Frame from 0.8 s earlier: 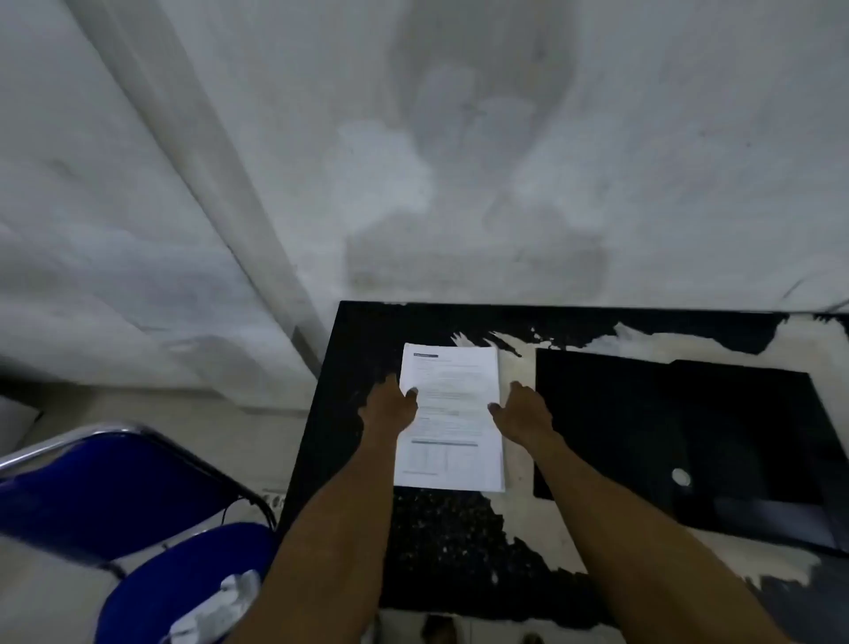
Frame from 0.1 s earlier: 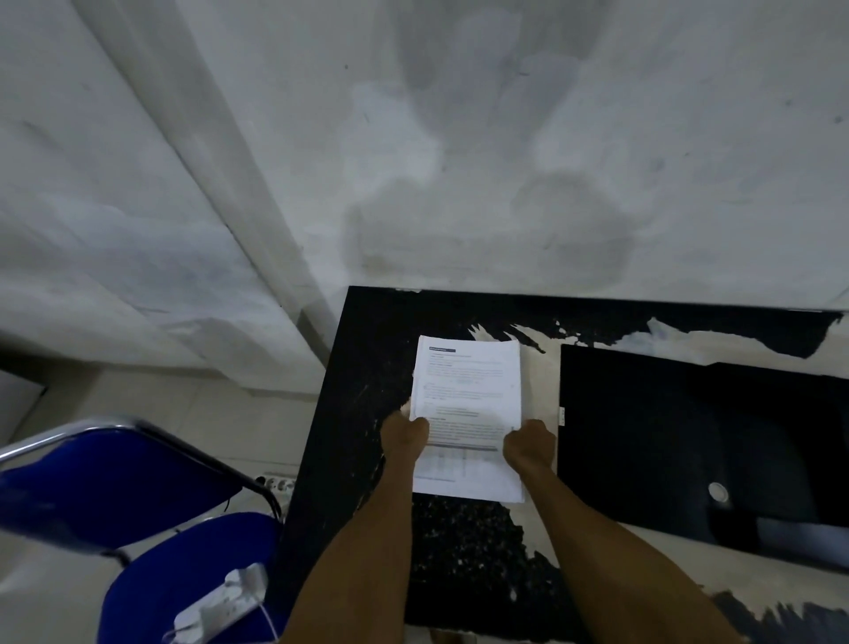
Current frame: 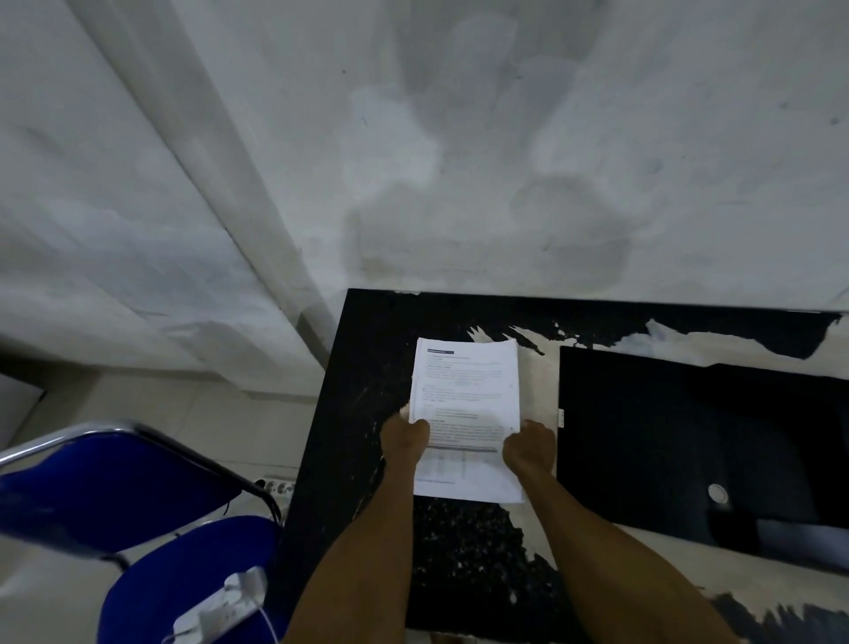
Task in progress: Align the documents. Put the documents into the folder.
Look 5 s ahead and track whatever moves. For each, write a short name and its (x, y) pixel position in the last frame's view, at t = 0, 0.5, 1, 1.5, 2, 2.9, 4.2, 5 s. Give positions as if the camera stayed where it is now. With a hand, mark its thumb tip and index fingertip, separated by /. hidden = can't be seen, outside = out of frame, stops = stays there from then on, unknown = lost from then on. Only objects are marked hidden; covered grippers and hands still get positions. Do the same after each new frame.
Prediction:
stack of white printed documents: (466, 420) (464, 416) (576, 410) (649, 437) (669, 437) (679, 435) (660, 439) (683, 447)
black folder: (710, 450) (710, 450) (710, 450) (710, 450) (710, 450) (710, 450) (710, 450) (746, 462)
left hand: (421, 429)/(423, 413) (426, 424)/(414, 420) (545, 426)/(534, 410) (618, 450)/(601, 431) (644, 450)/(622, 433) (649, 450)/(627, 431) (625, 454)/(608, 433) (654, 460)/(631, 439)
right hand: (521, 438)/(516, 437) (529, 435)/(516, 433) (647, 447)/(635, 441) (796, 465)/(789, 450) outside outside outside outside

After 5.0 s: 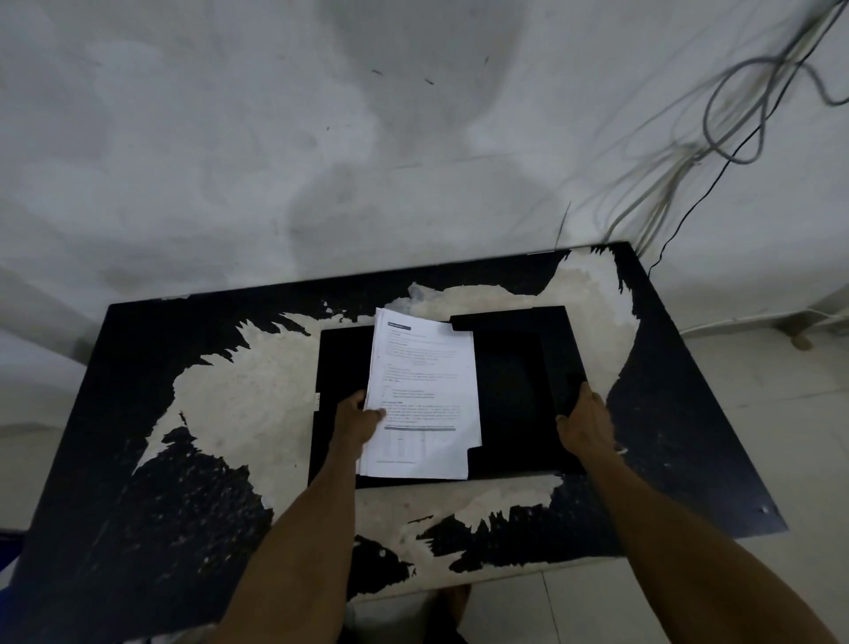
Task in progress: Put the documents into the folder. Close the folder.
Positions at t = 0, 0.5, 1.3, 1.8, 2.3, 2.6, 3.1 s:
stack of white printed documents: (422, 396) (473, 392) (487, 388) (487, 388) (487, 388) (487, 388) hidden
black folder: (483, 396) (422, 398) (425, 397) (424, 395) (420, 407) (469, 392) (490, 392)
left hand: (385, 414)/(375, 399) (439, 407)/(434, 392) (398, 355)/(380, 326) (394, 342)/(377, 316) (374, 250)/(348, 294) (424, 284)/(429, 302) (455, 409)/(453, 370)
right hand: (560, 418)/(587, 385) (539, 420)/(569, 385) (534, 421)/(562, 387) (534, 421)/(562, 381) (529, 416)/(554, 379) (571, 371)/(552, 381) (542, 397)/(543, 382)

